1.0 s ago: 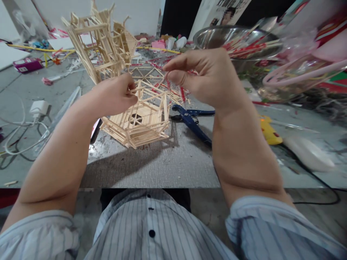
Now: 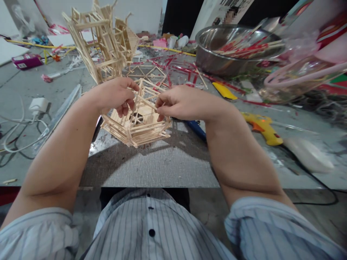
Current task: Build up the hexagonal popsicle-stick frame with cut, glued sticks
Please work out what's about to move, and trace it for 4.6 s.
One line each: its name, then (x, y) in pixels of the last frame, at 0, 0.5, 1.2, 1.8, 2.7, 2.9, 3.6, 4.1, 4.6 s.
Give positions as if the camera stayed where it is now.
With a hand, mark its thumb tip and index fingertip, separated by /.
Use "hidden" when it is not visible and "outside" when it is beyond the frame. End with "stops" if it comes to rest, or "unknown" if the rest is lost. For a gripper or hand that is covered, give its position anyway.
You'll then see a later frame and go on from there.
left hand: (135, 102)/(139, 93) (138, 102)/(141, 92) (141, 103)/(142, 92) (142, 102)/(142, 92) (132, 97)/(137, 92) (135, 95)/(140, 93) (152, 111)/(155, 103) (149, 111)/(150, 112) (150, 110)/(151, 113)
right hand: (160, 113)/(157, 119) (161, 114)/(161, 120) (159, 113)/(161, 120) (158, 115)/(158, 120) (156, 117)/(160, 120) (154, 118)/(160, 120) (158, 116)/(159, 121) (156, 116)/(159, 118) (164, 126)/(163, 121)

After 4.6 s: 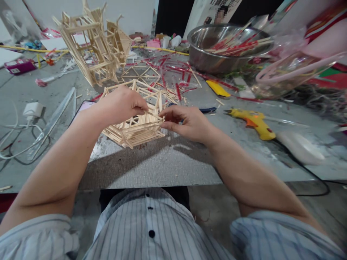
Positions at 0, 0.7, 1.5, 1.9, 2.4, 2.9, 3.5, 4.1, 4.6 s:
left hand: (144, 111)/(146, 114) (141, 111)/(143, 116) (143, 115)/(147, 123) (144, 114)/(146, 122) (144, 113)/(145, 123) (148, 113)/(148, 122) (151, 115)/(149, 123) (123, 81)/(118, 91) (125, 114)/(130, 118)
right hand: (158, 127)/(157, 121) (156, 124)/(160, 123) (156, 123)/(160, 123) (159, 123)/(160, 123) (160, 124)/(160, 124) (158, 125)/(161, 123) (158, 124)/(158, 123) (159, 125)/(156, 125) (166, 117)/(164, 117)

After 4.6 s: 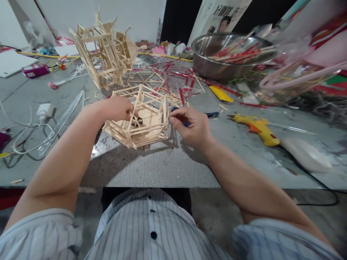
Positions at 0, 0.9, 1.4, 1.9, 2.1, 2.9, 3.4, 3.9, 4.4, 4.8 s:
hexagonal wooden stick frame: (137, 121) (137, 121) (137, 121) (137, 121) (137, 121) (139, 121) (138, 127) (138, 130) stops
short wooden stick: hidden hidden hidden (124, 77) (160, 94) (157, 100) (149, 111) (140, 114) stops
left hand: (131, 116)/(135, 120) (130, 121)/(133, 125) (125, 115)/(125, 119) (108, 80)/(120, 74) (148, 103)/(154, 100) (138, 133)/(133, 136) (129, 139)/(125, 144) (132, 113)/(138, 100) (140, 116)/(146, 104) (140, 118)/(146, 103)
right hand: (170, 120)/(167, 119) (168, 123)/(166, 125) (168, 123)/(166, 125) (171, 115)/(171, 116) (164, 98)/(164, 104) (153, 103)/(149, 100) (147, 119)/(145, 119) (142, 124)/(139, 120) (145, 125)/(138, 123) (145, 125)/(145, 125)

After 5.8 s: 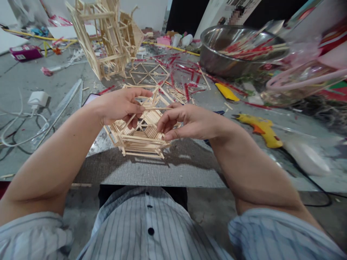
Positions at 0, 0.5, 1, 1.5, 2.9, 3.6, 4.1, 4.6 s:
short wooden stick: (156, 108) (157, 108) (156, 109) (156, 109) (156, 108) (149, 108) stops
left hand: (144, 111)/(151, 97) (144, 111)/(151, 97) (144, 111)/(152, 97) (143, 111)/(152, 97) (148, 111)/(146, 111) (144, 109)/(147, 111) (145, 108)/(147, 115) (148, 111)/(143, 116)
right hand: (161, 141)/(157, 136) (160, 139)/(156, 138) (158, 140)/(154, 138) (157, 139)/(154, 138) (159, 139)/(149, 135) (145, 118)/(148, 119) (146, 121)/(147, 116) (147, 122)/(146, 118)

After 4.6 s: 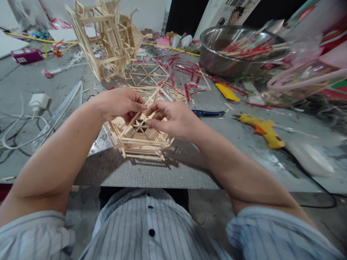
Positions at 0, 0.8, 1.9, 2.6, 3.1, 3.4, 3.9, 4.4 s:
short wooden stick: (149, 110) (148, 110) hidden hidden (160, 110) stops
left hand: (148, 113)/(143, 117) (151, 114)/(145, 116) (147, 112)/(147, 114) (140, 102)/(144, 101) (116, 87)/(121, 85) (110, 105)/(114, 92) (107, 121)/(113, 117) (105, 121)/(108, 119)
right hand: (147, 123)/(146, 119) (147, 125)/(144, 121) (150, 122)/(144, 119) (150, 118)/(150, 119) (164, 106)/(169, 109) (183, 110)/(188, 111) (181, 114)/(181, 116) (179, 115)/(178, 118)

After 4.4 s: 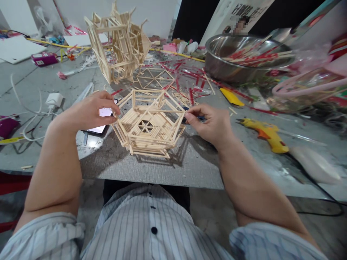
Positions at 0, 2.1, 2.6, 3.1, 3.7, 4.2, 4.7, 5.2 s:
yellow hot glue gun: (266, 133) (266, 133) (266, 127) (290, 113) (259, 56) hidden hidden hidden
left hand: (115, 119)/(117, 117) (118, 96)/(117, 93) (110, 87)/(109, 94) (113, 88)/(110, 96) (126, 106)/(127, 109) (127, 105)/(127, 110) stops
right hand: (184, 116)/(183, 119) (214, 117)/(219, 120) (270, 137)/(274, 140) (274, 127)/(289, 125) (244, 91)/(231, 84) (193, 99)/(201, 103) (177, 111)/(194, 114) (173, 116)/(186, 111)

